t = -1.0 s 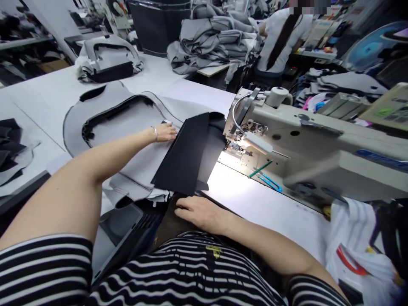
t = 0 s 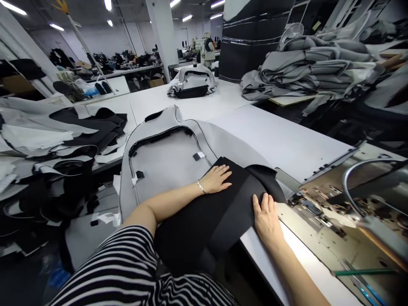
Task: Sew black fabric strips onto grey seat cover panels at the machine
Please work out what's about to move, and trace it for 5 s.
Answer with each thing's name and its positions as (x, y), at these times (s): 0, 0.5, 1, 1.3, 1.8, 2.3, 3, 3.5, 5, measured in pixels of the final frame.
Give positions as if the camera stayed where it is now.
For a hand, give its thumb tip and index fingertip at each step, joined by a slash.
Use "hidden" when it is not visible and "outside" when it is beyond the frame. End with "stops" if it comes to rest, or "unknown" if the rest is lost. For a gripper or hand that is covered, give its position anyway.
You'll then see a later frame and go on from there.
black fabric strip: (199, 212) (197, 217) (190, 213) (189, 212) (214, 221) (215, 214) (216, 218) (224, 239) (235, 230)
grey seat cover with black trim: (175, 166) (172, 165) (167, 157) (169, 155) (181, 161) (181, 160) (182, 161) (184, 171) (190, 171)
left hand: (230, 184)/(231, 172) (240, 177)/(242, 162) (235, 179)/(234, 167) (235, 176)/(228, 171) (274, 190)/(272, 188) (270, 187)/(269, 186) (270, 185)/(275, 184) (283, 200)/(283, 200) (290, 192)/(284, 190)
right hand: (259, 209)/(253, 196) (251, 208)/(250, 191) (247, 209)/(252, 190) (246, 209)/(253, 190) (255, 207)/(252, 202) (254, 210)/(253, 204) (255, 208)/(255, 203) (266, 229)/(266, 221) (274, 225)/(265, 212)

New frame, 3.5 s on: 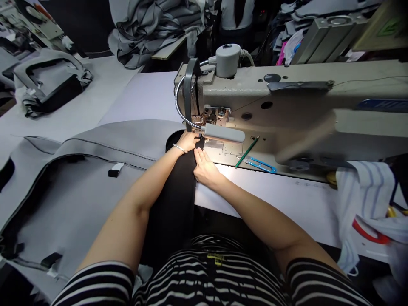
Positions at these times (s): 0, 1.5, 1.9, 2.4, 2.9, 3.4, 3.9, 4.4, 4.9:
black fabric strip: (175, 204) (178, 191) (173, 188) (174, 187) (173, 186) (172, 186) (159, 194) (163, 193) (165, 195)
grey seat cover with black trim: (92, 189) (97, 184) (96, 186) (94, 185) (96, 181) (92, 183) (80, 192) (84, 193) (84, 193)
blue thread snips: (260, 165) (260, 165) (260, 165) (260, 165) (260, 165) (260, 165) (260, 165) (257, 161) (252, 178)
left hand: (198, 139)/(200, 139) (198, 129)/(196, 131) (186, 138)/(186, 134) (182, 149)/(176, 136) (181, 150)/(176, 135) (178, 147)/(173, 134) (163, 154)/(161, 139) (162, 156)/(162, 138) unknown
right hand: (196, 170)/(196, 164) (198, 163)/(192, 158) (198, 162)/(191, 155) (199, 162)/(192, 153) (198, 161)/(192, 151) (198, 161)/(191, 153) (209, 160)/(205, 156) (262, 167)/(260, 159) (255, 182)/(256, 188)

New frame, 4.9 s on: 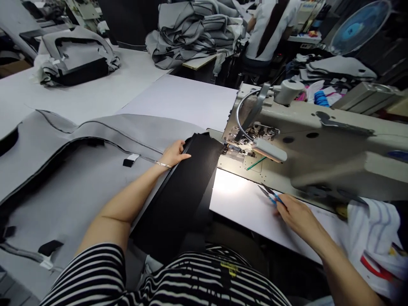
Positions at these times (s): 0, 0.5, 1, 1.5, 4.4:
blue thread snips: (273, 197) (240, 181) (230, 177) (218, 168) hidden
right hand: (275, 201)/(274, 207) (239, 178)/(241, 189) (229, 167)/(223, 171) (219, 160)/(215, 164) unknown

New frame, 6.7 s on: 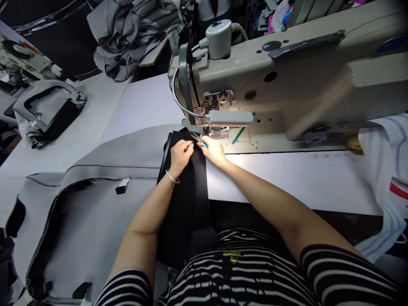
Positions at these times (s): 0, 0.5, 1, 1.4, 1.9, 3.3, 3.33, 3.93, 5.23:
blue thread snips: (201, 141) (208, 160) (204, 161) (204, 159) (207, 149) (205, 137) (206, 137) (208, 157) (200, 143)
right hand: (199, 143)/(198, 146) (201, 147)/(201, 154) (202, 152)/(198, 158) (202, 149)/(198, 156) (203, 149)/(203, 148) (200, 141)/(199, 142) (200, 141)/(199, 142) (205, 143)/(200, 155) (197, 142)/(200, 150)

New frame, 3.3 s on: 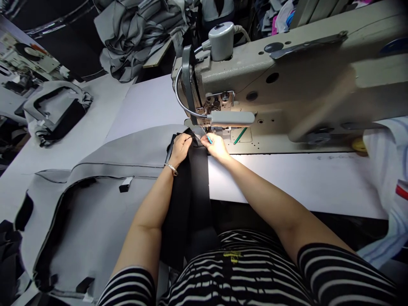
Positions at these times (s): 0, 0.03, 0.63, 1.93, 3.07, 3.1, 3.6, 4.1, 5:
black fabric strip: (179, 200) (179, 200) (180, 199) (180, 198) (177, 200) (177, 200) (178, 199) (177, 201) (173, 207)
blue thread snips: (207, 137) (208, 137) (210, 157) (203, 143) (204, 154) (204, 154) (202, 152) (202, 141) (248, 148)
left hand: (191, 139)/(192, 142) (190, 139)/(192, 142) (190, 139)/(191, 143) (189, 140)/(191, 143) (187, 142)/(190, 143) (187, 142)/(189, 142) (188, 142)/(188, 146) (187, 142)/(189, 141) (185, 142)/(185, 147)
right hand: (202, 141)/(201, 142) (202, 142)/(201, 142) (206, 144)/(202, 156) (199, 142)/(202, 151) (202, 144)/(199, 156) (202, 144)/(199, 156) (200, 142)/(199, 154) (199, 143)/(203, 150) (248, 153)/(251, 149)

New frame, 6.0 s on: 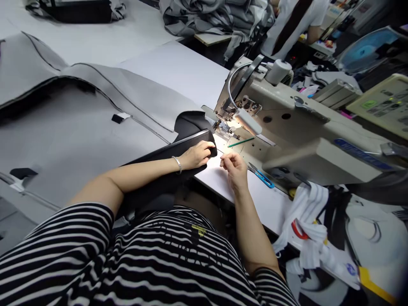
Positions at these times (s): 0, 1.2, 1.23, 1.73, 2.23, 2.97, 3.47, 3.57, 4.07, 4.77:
black fabric strip: (159, 174) (160, 172) (160, 172) (161, 170) (161, 172) (134, 182) (139, 153) (140, 147) (137, 143) (137, 143)
grey seat cover with black trim: (83, 136) (83, 136) (83, 136) (83, 136) (83, 136) (83, 136) (83, 136) (83, 136) (89, 129) (85, 127)
left hand: (208, 157)/(207, 159) (213, 167)/(216, 157) (213, 168)/(216, 157) (212, 169)/(215, 158) (204, 175)/(209, 162) (131, 151)/(142, 139) unknown
right hand: (224, 156)/(224, 157) (224, 158)/(226, 162) (226, 159)/(227, 164) (219, 156)/(219, 157) (218, 168)/(220, 167) (201, 156)/(195, 154) (137, 176)/(142, 173) (167, 168)/(169, 167) (209, 132)/(207, 134) (206, 140)/(209, 138)

